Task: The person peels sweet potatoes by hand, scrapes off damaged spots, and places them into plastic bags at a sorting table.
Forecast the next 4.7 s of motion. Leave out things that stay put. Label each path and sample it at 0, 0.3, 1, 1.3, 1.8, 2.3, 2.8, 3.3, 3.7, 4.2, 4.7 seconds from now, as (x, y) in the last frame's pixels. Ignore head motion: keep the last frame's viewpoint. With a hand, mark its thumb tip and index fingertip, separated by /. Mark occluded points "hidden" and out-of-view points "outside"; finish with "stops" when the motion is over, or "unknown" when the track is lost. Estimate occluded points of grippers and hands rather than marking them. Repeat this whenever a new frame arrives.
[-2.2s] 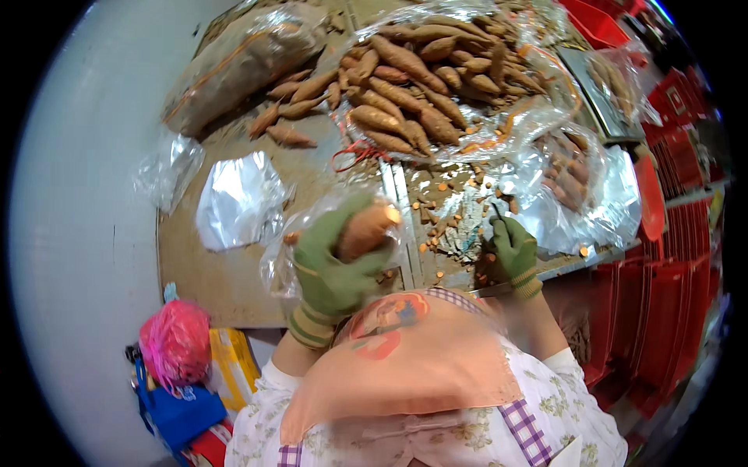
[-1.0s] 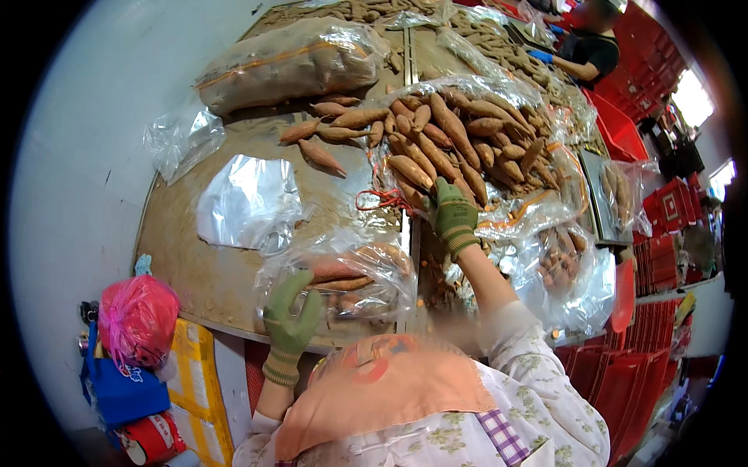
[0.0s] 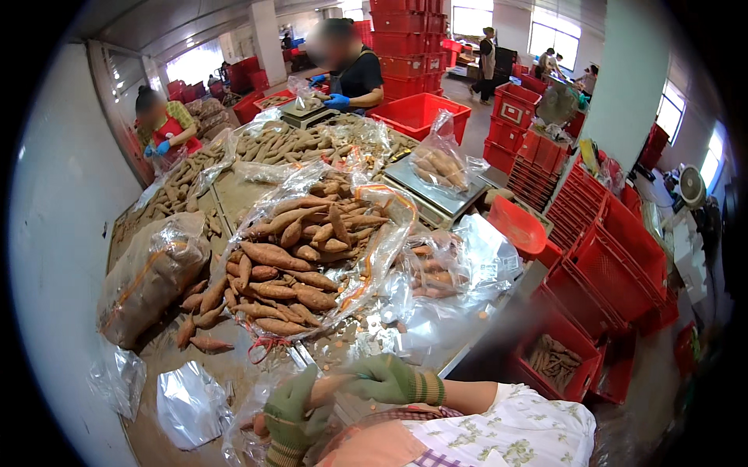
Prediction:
long orange-brown sweet potato: (326, 389) (333, 407) (324, 421) (320, 406) (296, 392) (318, 390) (318, 392) (313, 372) (298, 382) (302, 396) (305, 395)
small paring knife with teal handle: hidden hidden hidden hidden (360, 351) (342, 371) (361, 353) (362, 351) (363, 349) (364, 347) (334, 397)
left hand: (326, 402)/(308, 370) (349, 424)/(337, 394) (328, 435)/(335, 408) (324, 418)/(329, 394) (311, 395)/(314, 369) (337, 399)/(325, 372) (343, 407)/(328, 370) (315, 401)/(298, 361) (304, 385)/(298, 357) (293, 384)/(314, 371) (282, 381)/(312, 365)
right hand: (349, 388)/(347, 382) (372, 405)/(356, 384) (349, 407)/(357, 415) (341, 379)/(344, 396) (376, 353)/(363, 344) (354, 379)/(342, 371) (365, 352)/(366, 354) (352, 343)/(343, 368) (343, 370)/(335, 395) (367, 358)/(353, 370) (349, 405)/(348, 399)

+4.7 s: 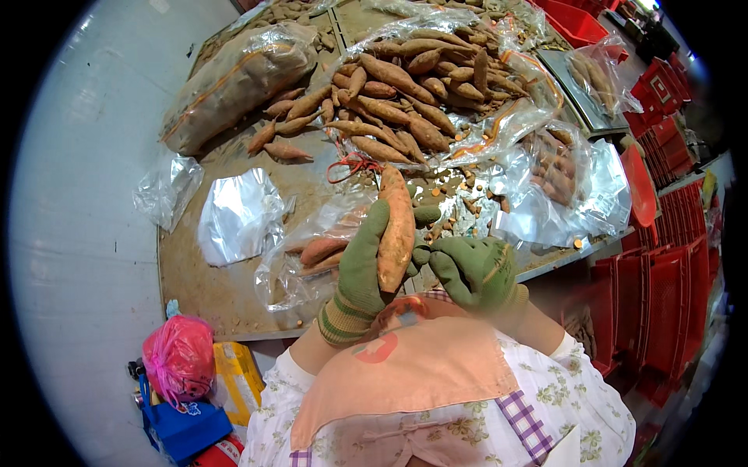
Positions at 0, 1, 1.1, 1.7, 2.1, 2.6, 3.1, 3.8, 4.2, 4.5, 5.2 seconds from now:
long orange-brown sweet potato: (396, 230) (411, 231) stops
small paring knife with teal handle: (425, 248) (438, 233) (438, 233) (438, 232) (436, 233) (436, 233) (434, 234) (436, 233) (439, 236) (434, 241) (450, 223)
left hand: (374, 205)/(414, 200) (427, 259)/(427, 231) (426, 260)/(427, 233) (429, 255)/(421, 218) (422, 255)/(427, 224) (427, 255)/(415, 209) (425, 261)/(426, 229) (425, 264)/(424, 240) (427, 267)/(427, 243) (428, 270)/(429, 247) (426, 260)/(417, 211)
right hand: (439, 263)/(438, 257) (448, 250)/(439, 211) (448, 251)/(439, 213) (453, 252)/(441, 214) (454, 254)/(441, 214) (460, 251)/(440, 212) (460, 248)/(440, 210) (458, 251)/(438, 211) (459, 256)/(437, 217) (460, 252)/(435, 217) (465, 243)/(451, 205)

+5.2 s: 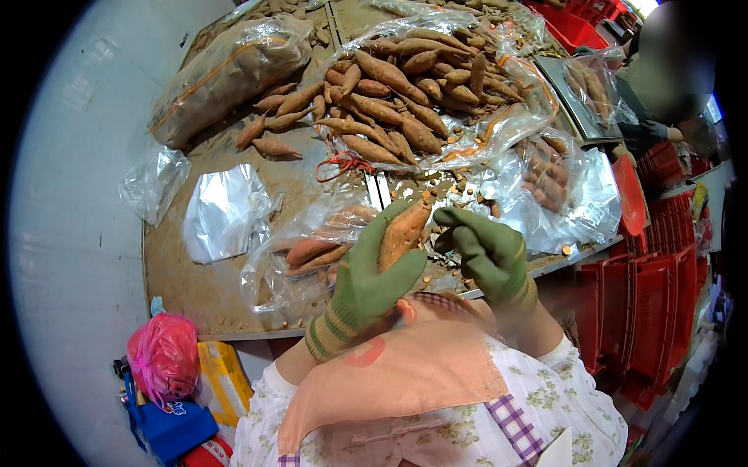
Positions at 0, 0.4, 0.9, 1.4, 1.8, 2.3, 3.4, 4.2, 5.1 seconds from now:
long orange-brown sweet potato: (402, 236) (408, 241) (407, 251) (417, 244) (416, 247) (408, 247) stops
small paring knife with teal handle: (442, 228) (441, 222) (456, 232) (458, 207) (466, 211) (439, 239) (435, 247) (443, 242) (435, 245)
left hand: (417, 265)/(408, 215) (423, 262)/(410, 209) (419, 271)/(417, 220) (433, 270)/(422, 206) (432, 275)/(423, 216) (426, 284)/(427, 256) (427, 266)/(412, 213) (428, 269)/(412, 213) (423, 261)/(411, 214)
right hand: (456, 249)/(443, 210) (448, 242)/(450, 203) (453, 241)/(458, 239) (445, 220)/(434, 220) (458, 229)/(444, 230) (454, 258)/(444, 246) (450, 269)/(448, 267) (453, 269)/(451, 266) (449, 263)/(441, 254)

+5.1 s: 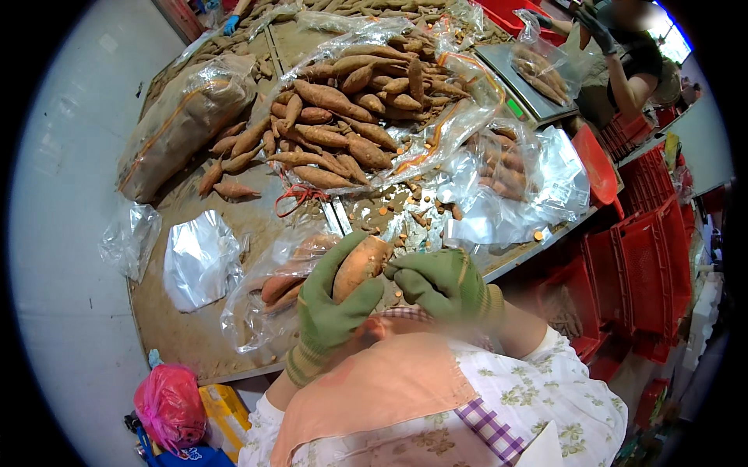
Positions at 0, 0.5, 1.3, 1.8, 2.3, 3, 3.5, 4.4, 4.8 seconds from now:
small paring knife with teal handle: (387, 265) (408, 244) (385, 261) (385, 271) (393, 239) (380, 268) (382, 275) (381, 260) (386, 262)
left hand: (376, 284)/(359, 239) (350, 274)/(360, 248) (381, 293)/(363, 239) (380, 294)/(365, 246) (362, 271)/(366, 244) (377, 283)/(359, 242) (379, 292)/(363, 246) (386, 294)/(365, 242) (388, 300)/(363, 243)
right hand: (403, 280)/(396, 272) (413, 256)/(400, 265) (396, 268)/(388, 259) (397, 283)/(392, 271) (404, 256)/(397, 248) (398, 283)/(387, 265) (417, 288)/(388, 267) (397, 287)/(391, 266) (404, 272)/(394, 261)

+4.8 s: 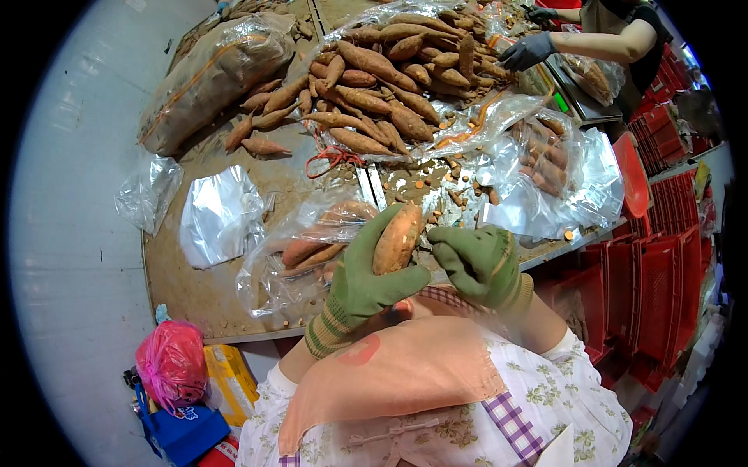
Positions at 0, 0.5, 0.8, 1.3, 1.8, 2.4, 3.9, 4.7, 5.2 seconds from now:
long orange-brown sweet potato: (397, 239) (395, 239) (402, 242) (406, 243) (406, 246) (419, 254) (400, 236) stops
small paring knife with teal handle: (424, 238) (417, 261) (434, 219) (440, 213) (447, 204) (447, 206) (424, 245) (424, 254) (432, 235)
left hand: (422, 278)/(402, 215) (405, 269)/(392, 206) (402, 272)/(400, 206) (407, 270)/(407, 208) (405, 275)/(407, 212) (434, 281)/(420, 212) (423, 261)/(403, 208) (426, 270)/(404, 208) (427, 267)/(407, 211)
right hand: (442, 251)/(434, 238) (431, 273)/(429, 260) (449, 237)/(442, 219) (451, 229)/(451, 221) (447, 219)/(443, 214) (440, 220)/(433, 234) (441, 268)/(426, 228) (445, 279)/(426, 246) (445, 248)/(435, 230)

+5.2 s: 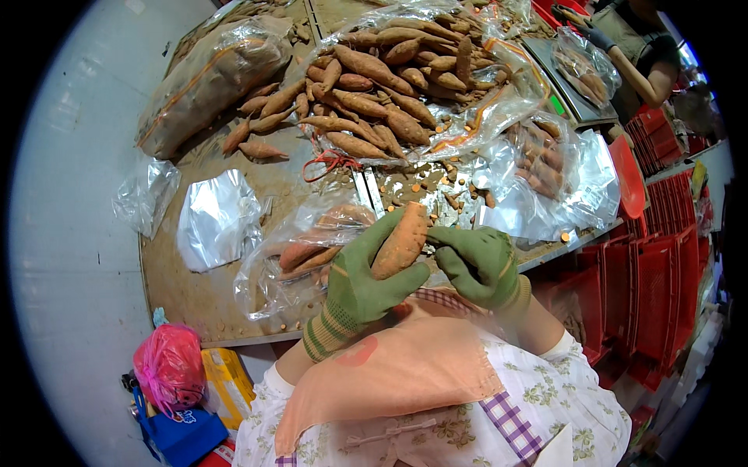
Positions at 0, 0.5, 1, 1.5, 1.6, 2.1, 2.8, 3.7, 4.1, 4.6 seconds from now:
long orange-brown sweet potato: (400, 242) (402, 245) (405, 248) (415, 250) (416, 251) (410, 248) stops
small paring knife with teal handle: (429, 238) (439, 215) (458, 201) (443, 222) (445, 221) (478, 205) (441, 222) (436, 242) (437, 246) (436, 249)
left hand: (424, 270)/(404, 214) (422, 275)/(406, 215) (410, 284)/(417, 271) (417, 276)/(416, 218) (423, 279)/(419, 219) (416, 277)/(402, 220) (418, 276)/(412, 221) (415, 274)/(401, 218) (414, 277)/(416, 252) (414, 274)/(399, 220)
right hand: (442, 251)/(432, 233) (453, 235)/(445, 217) (463, 215)/(456, 211) (426, 245)/(431, 219) (428, 244)/(431, 224) (473, 218)/(460, 218) (461, 253)/(448, 223) (455, 273)/(437, 242) stops

